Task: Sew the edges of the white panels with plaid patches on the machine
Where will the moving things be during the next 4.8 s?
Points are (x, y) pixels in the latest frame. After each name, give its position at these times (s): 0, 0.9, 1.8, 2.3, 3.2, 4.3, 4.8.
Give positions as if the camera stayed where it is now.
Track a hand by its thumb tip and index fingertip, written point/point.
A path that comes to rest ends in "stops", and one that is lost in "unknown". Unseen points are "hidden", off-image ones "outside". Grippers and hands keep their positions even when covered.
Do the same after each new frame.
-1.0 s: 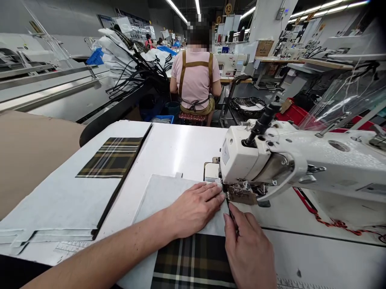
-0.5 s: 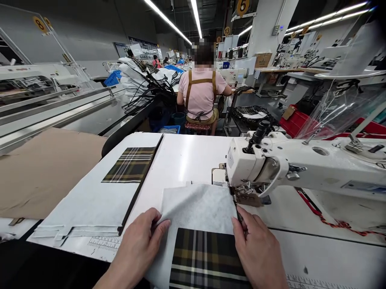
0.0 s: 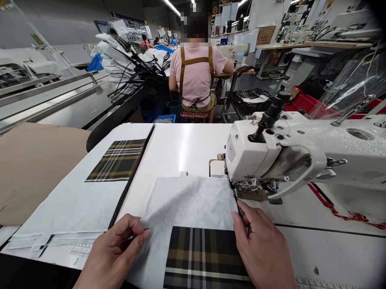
white panel with plaid patch: (183, 251) (187, 228) (188, 208) (190, 188) (194, 164) (188, 146) (180, 144)
left hand: (150, 229)/(137, 238) (156, 200)/(150, 200) (233, 217)/(238, 204) (232, 214)/(237, 203) (232, 213)/(236, 203) (224, 204)/(229, 193) (199, 182)/(200, 183)

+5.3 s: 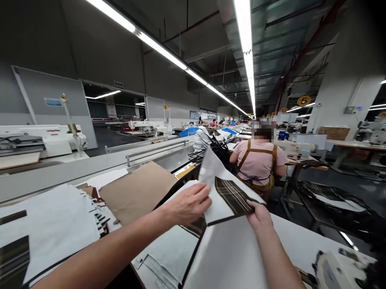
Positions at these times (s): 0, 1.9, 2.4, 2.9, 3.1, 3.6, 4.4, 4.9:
white panel with plaid patch: (224, 193) (184, 207) stops
white panel with plaid patch: (30, 241) outside outside outside outside outside outside outside
left hand: (202, 205)/(206, 205) (133, 247)/(126, 249) outside/(286, 288) outside outside outside outside outside

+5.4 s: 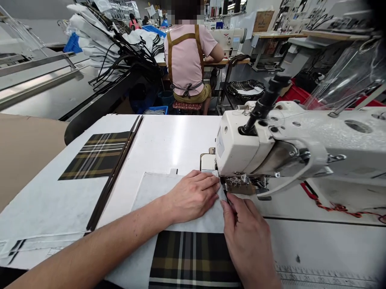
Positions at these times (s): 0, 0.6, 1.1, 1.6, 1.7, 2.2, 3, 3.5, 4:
white panel with plaid patch: (171, 250) (170, 258) (167, 261) (168, 254) (170, 252) (171, 241) (174, 227) (175, 212) (177, 191)
left hand: (218, 197)/(221, 187) (139, 236)/(124, 234) (122, 247)/(122, 212) (127, 256)/(130, 240) (129, 253)/(131, 238) (132, 238)/(134, 221) (191, 218)/(200, 203) (221, 210)/(226, 196) (222, 210)/(226, 197)
right hand: (225, 202)/(227, 195) (225, 205)/(227, 199) (225, 242)/(231, 227) (224, 205)/(227, 199) (225, 205)/(227, 199) (226, 206)/(228, 198) (226, 208)/(228, 199) stops

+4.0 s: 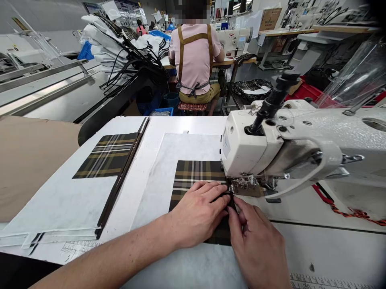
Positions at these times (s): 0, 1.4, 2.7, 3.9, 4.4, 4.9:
white panel with plaid patch: (183, 191) (185, 160) (185, 145) (181, 145) (175, 143) (127, 148)
left hand: (228, 211)/(232, 199) (226, 208)/(231, 197) (223, 208)/(231, 198) (200, 171)/(197, 174) (175, 173)/(173, 174) (47, 182)/(27, 172)

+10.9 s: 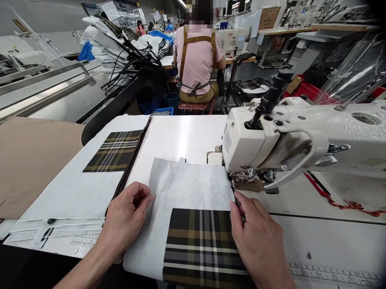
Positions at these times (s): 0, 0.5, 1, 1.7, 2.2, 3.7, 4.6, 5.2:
white panel with plaid patch: (182, 239) (182, 230) (183, 216) (185, 194) (186, 182) (187, 151) (186, 143) (182, 136)
left hand: (154, 193)/(148, 195) (220, 213)/(226, 198) (228, 206)/(231, 193) (228, 205)/(232, 191) (229, 205)/(232, 190) (227, 205)/(230, 192) (226, 201)/(232, 188) (207, 186)/(209, 173)

